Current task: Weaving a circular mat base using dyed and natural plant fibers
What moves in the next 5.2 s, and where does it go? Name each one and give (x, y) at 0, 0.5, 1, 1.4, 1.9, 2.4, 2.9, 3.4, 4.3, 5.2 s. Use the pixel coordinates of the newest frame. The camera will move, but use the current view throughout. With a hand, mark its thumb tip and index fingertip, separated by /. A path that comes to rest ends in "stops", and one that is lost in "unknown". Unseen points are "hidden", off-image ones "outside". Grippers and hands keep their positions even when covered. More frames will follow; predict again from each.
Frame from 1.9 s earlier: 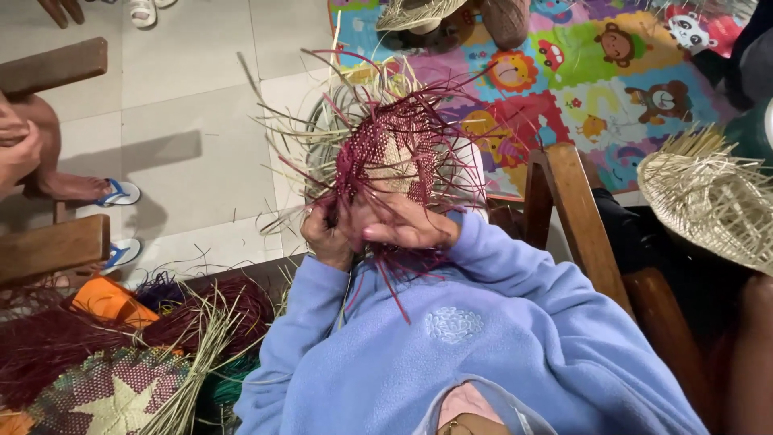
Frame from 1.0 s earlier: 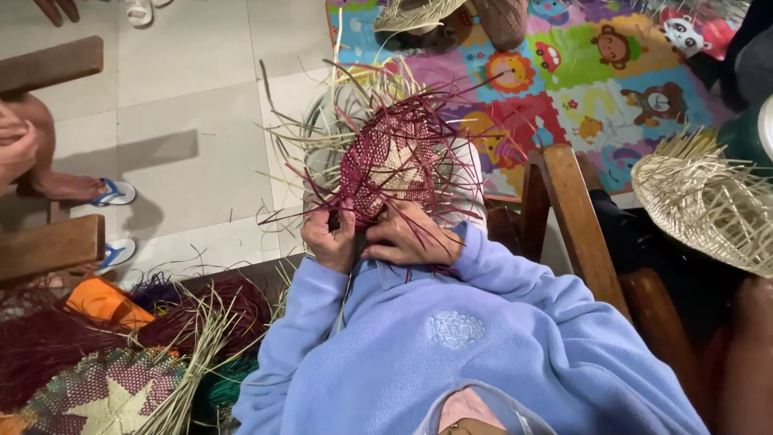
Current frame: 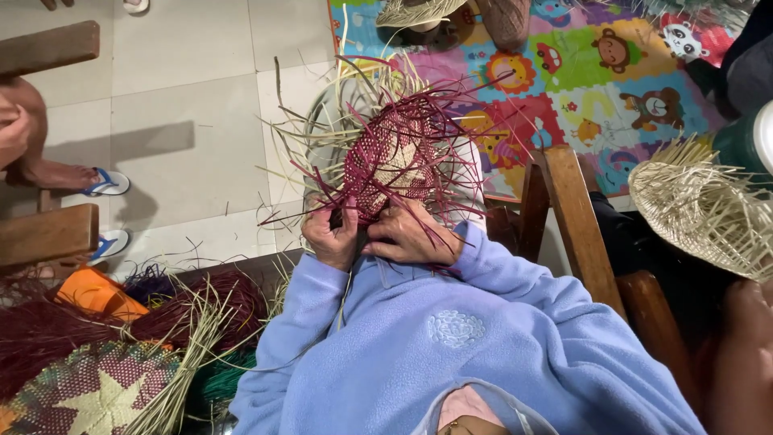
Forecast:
unfinished maroon woven mat with cream star: (394, 161) (394, 160) (395, 159) (394, 159) (397, 162) (400, 169) (397, 174) (401, 167) (408, 173) (400, 163)
left hand: (351, 199)/(344, 197) (351, 199)/(345, 200) (352, 198)/(345, 198) (353, 200)/(344, 199) (356, 199)/(346, 201) (358, 212)/(350, 211) (353, 215)/(347, 216) (362, 200)/(354, 201) stops
right hand: (362, 251)/(382, 244) (360, 250)/(381, 245) (363, 251)/(381, 245) (362, 249)/(382, 243) (366, 250)/(379, 245) (366, 253)/(378, 250) (367, 258)/(378, 253) (378, 222)/(372, 211) (526, 245)/(495, 240) (367, 196)/(359, 190)

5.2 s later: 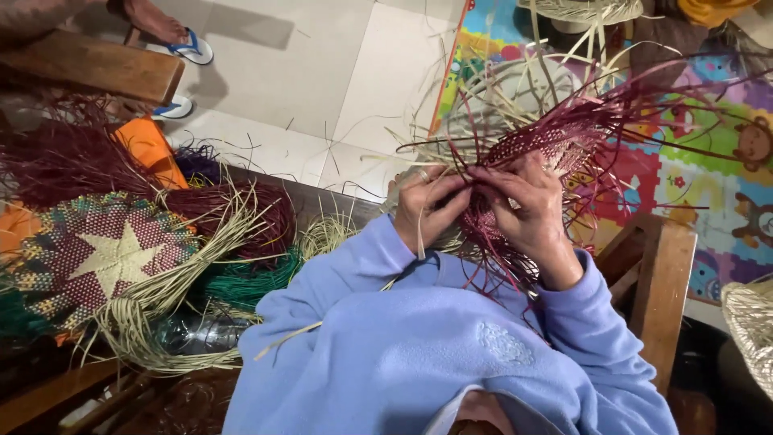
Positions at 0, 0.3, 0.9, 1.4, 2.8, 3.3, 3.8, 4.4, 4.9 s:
unfinished maroon woven mat with cream star: (541, 163) (542, 163) (527, 179) (531, 171) stops
left hand: (477, 187)/(470, 183) (469, 184)/(472, 178) (462, 183)/(449, 176) (457, 186)/(451, 192) (449, 187)/(449, 181) (447, 178)/(455, 178) (454, 181)/(456, 182) stops
right hand: (480, 182)/(475, 172) (473, 193)/(479, 188) (396, 269)/(393, 259) (474, 217)/(473, 184) (448, 175)/(449, 170) (454, 197)/(451, 186) (460, 189)/(445, 185) (457, 200)/(459, 193) (452, 214)/(459, 201)

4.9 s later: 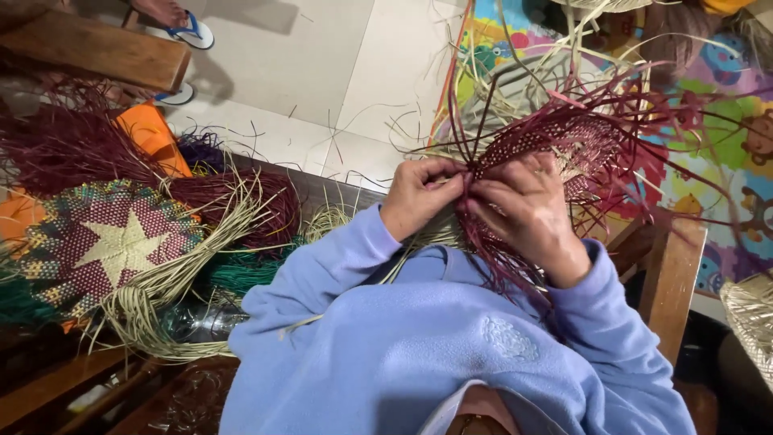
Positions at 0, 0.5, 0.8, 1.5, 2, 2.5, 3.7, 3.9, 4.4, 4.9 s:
left hand: (469, 176)/(471, 171) (471, 176)/(468, 169) (476, 177)/(464, 167) (473, 184)/(474, 176) (476, 172)/(476, 161) (448, 169)/(455, 165) (463, 178)/(472, 181) (461, 182)/(466, 182) (460, 179)/(464, 177) (464, 175)/(466, 174)
right hand: (464, 207)/(471, 193) (476, 191)/(482, 178) (480, 185)/(482, 174) (483, 182)/(485, 174) (417, 279)/(420, 276) (501, 197)/(498, 175) (480, 170)/(481, 168) (511, 183)/(513, 177) (475, 181)/(486, 177) (476, 185)/(474, 182)

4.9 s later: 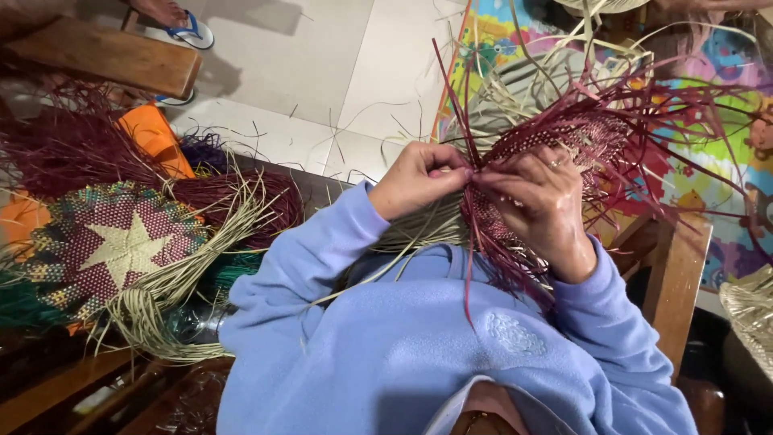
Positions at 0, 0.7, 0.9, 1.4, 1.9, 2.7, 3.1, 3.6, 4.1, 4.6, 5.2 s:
left hand: (470, 176)/(471, 175) (472, 175)/(471, 170) (466, 170)/(470, 167) (471, 175)/(464, 171) (475, 173)/(475, 164) (476, 180)/(476, 168) (479, 171)/(478, 156) (462, 172)/(457, 168) (460, 166)/(460, 169) stops
right hand: (482, 186)/(481, 183) (479, 170)/(481, 165) (471, 194)/(476, 185) (484, 166)/(481, 162) (481, 180)/(478, 174) (484, 175)/(484, 167) (480, 194)/(480, 183) (501, 175)/(501, 165) (478, 181)/(478, 168) (471, 170)/(478, 164) (472, 171)/(478, 162)

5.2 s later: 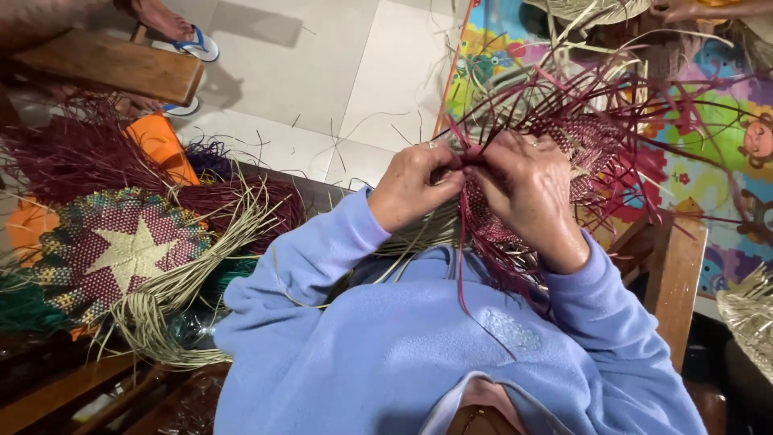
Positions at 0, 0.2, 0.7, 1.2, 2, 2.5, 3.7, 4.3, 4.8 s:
left hand: (467, 179)/(459, 175) (464, 176)/(464, 171) (465, 169)/(468, 170) (468, 167)/(467, 170) (477, 168)/(477, 162) (483, 163)/(471, 159) (479, 172)/(481, 163) (467, 168)/(464, 159) (448, 167)/(455, 155)
right hand: (471, 170)/(477, 162) (475, 159)/(475, 153) (479, 187)/(472, 177) (480, 163)/(481, 156) (489, 172)/(486, 170) (490, 162)/(488, 156) (489, 174)/(485, 162) (500, 247)/(486, 206) (489, 184)/(500, 164)

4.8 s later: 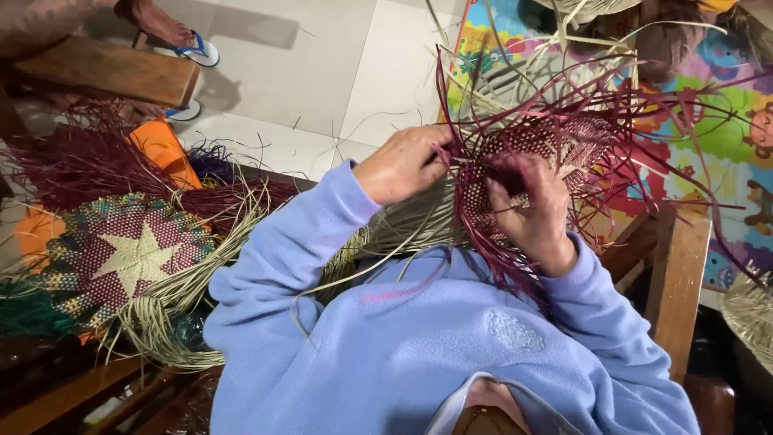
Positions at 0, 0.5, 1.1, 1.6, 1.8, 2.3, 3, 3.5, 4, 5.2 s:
left hand: (445, 166)/(452, 153) (474, 170)/(472, 164) (466, 163)/(471, 162) (473, 175)/(472, 167) (475, 174)/(471, 171) (467, 164)/(464, 149) (471, 174)/(469, 171) (472, 169)/(470, 166) (472, 168)/(470, 164) (472, 162)/(469, 167)
right hand: (486, 181)/(496, 161) (483, 187)/(500, 174) (482, 189)/(493, 175) (484, 167)/(486, 164) (482, 166)/(486, 158) (475, 161)/(475, 160) (480, 156)/(480, 152) (481, 159)/(481, 153) (490, 172)/(485, 164) (478, 202)/(474, 190)

